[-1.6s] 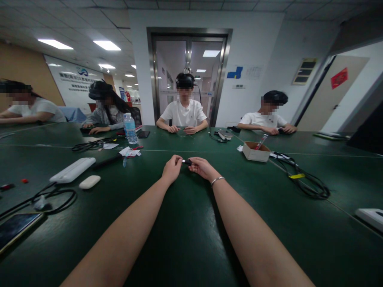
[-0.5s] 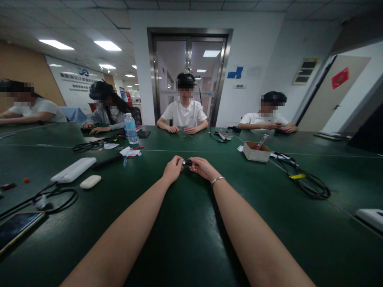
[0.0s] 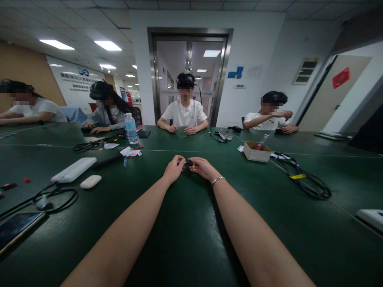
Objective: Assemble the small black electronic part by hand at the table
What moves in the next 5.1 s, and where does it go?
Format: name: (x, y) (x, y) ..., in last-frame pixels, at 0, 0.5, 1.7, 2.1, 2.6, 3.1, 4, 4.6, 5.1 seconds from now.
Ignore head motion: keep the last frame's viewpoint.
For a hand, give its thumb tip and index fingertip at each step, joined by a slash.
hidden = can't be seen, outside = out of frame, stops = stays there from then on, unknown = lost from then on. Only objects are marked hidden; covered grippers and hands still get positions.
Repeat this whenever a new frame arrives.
right hand: (191, 159)/(189, 160) (190, 160)/(189, 160) (190, 160)/(189, 160) (190, 163)/(189, 158) (187, 162)/(188, 160) (186, 164)/(187, 160) (189, 165)/(187, 161) (188, 166)/(187, 161) (183, 172)/(183, 161)

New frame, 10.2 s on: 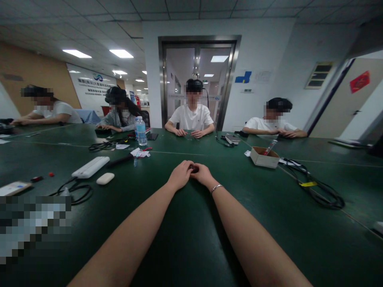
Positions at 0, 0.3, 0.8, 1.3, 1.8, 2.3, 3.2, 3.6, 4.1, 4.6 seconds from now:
left hand: (191, 169)/(195, 166) (189, 167)/(190, 165) (190, 163)/(188, 172) (187, 161)/(186, 173) (184, 160)/(186, 172) (186, 160)/(186, 172) (187, 163)/(188, 164) stops
right hand: (189, 175)/(189, 170) (190, 171)/(189, 167) (192, 168)/(190, 165) (191, 171)/(191, 164) (192, 167)/(192, 163) stops

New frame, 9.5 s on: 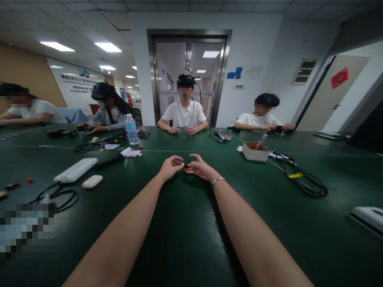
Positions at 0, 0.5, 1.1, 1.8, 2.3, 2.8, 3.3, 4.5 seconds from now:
right hand: (187, 164)/(189, 157) (188, 164)/(189, 159) (189, 169)/(187, 161) (188, 168)/(187, 161) (188, 168)/(187, 162) (187, 167)/(187, 162) (183, 170)/(186, 163) (183, 172)/(185, 165)

